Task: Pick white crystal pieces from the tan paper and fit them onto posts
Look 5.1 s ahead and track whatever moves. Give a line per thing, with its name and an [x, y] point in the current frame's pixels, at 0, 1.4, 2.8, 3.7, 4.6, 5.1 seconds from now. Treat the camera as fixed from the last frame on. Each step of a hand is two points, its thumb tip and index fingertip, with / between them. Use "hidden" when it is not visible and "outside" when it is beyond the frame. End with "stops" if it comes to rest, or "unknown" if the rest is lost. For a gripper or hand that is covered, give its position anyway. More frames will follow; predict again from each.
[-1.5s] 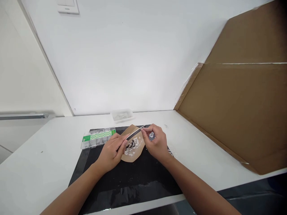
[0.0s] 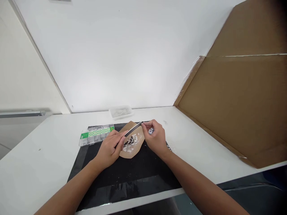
right hand: [142, 125]/[143, 127] [136, 131]/[137, 133] [134, 132]/[135, 134] [140, 126]/[141, 128] [135, 133]/[136, 136] [136, 130]/[137, 133]

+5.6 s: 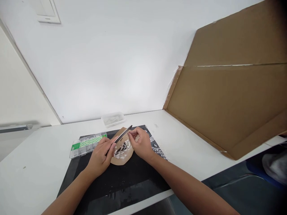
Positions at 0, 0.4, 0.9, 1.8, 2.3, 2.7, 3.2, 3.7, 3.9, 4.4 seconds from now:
black curved nail file: [122, 134] [123, 134] [122, 134] [92, 125] [92, 123] [93, 123] [94, 123] [95, 123] [97, 123] [117, 131]
left hand: [115, 146]/[120, 136] [115, 146]/[119, 136] [114, 144]/[117, 136] [88, 132]/[91, 136] [88, 131]/[91, 134] [88, 132]/[92, 132] [90, 131]/[93, 131] [91, 131]/[93, 131] [93, 131]/[95, 132] [112, 141]/[113, 138]
right hand: [129, 135]/[130, 137] [127, 136]/[128, 139] [129, 133]/[131, 133] [145, 122]/[147, 123] [148, 122]/[148, 124] [148, 121]/[148, 124] [146, 121]/[147, 124] [147, 121]/[148, 124] [146, 121]/[147, 124] [132, 130]/[133, 136]

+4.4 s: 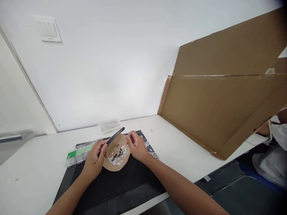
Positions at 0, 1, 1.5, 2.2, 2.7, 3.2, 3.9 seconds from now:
black curved nail file: [113, 137] [117, 142] stops
left hand: [108, 147]/[109, 144] [112, 151]/[116, 147] [112, 151]/[115, 148] [111, 151]/[115, 148] [112, 151]/[115, 150] [112, 152]/[115, 146] [112, 152]/[116, 145]
right hand: [128, 136]/[129, 141] [127, 137]/[130, 144] [125, 138]/[130, 145] [125, 139]/[129, 145] [126, 138]/[129, 145] [126, 139]/[129, 145] [120, 144]/[125, 151]

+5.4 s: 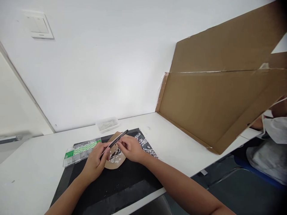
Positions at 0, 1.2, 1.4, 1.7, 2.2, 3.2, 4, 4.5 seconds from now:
right hand: [119, 143]/[124, 147] [120, 141]/[124, 146] [122, 138]/[127, 144] [120, 141]/[125, 147] [119, 142]/[125, 148] [120, 139]/[125, 145] [121, 139]/[125, 145] [123, 137]/[127, 143]

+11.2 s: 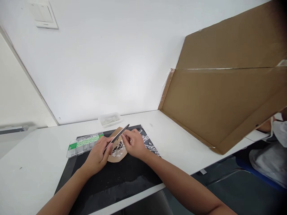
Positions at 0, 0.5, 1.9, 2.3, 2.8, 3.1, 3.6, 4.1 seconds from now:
right hand: [123, 135]/[128, 141] [127, 132]/[131, 138] [122, 138]/[127, 143] [129, 130]/[134, 135] [122, 140]/[127, 145] [128, 131]/[132, 137] [124, 135]/[128, 140] [120, 139]/[126, 144]

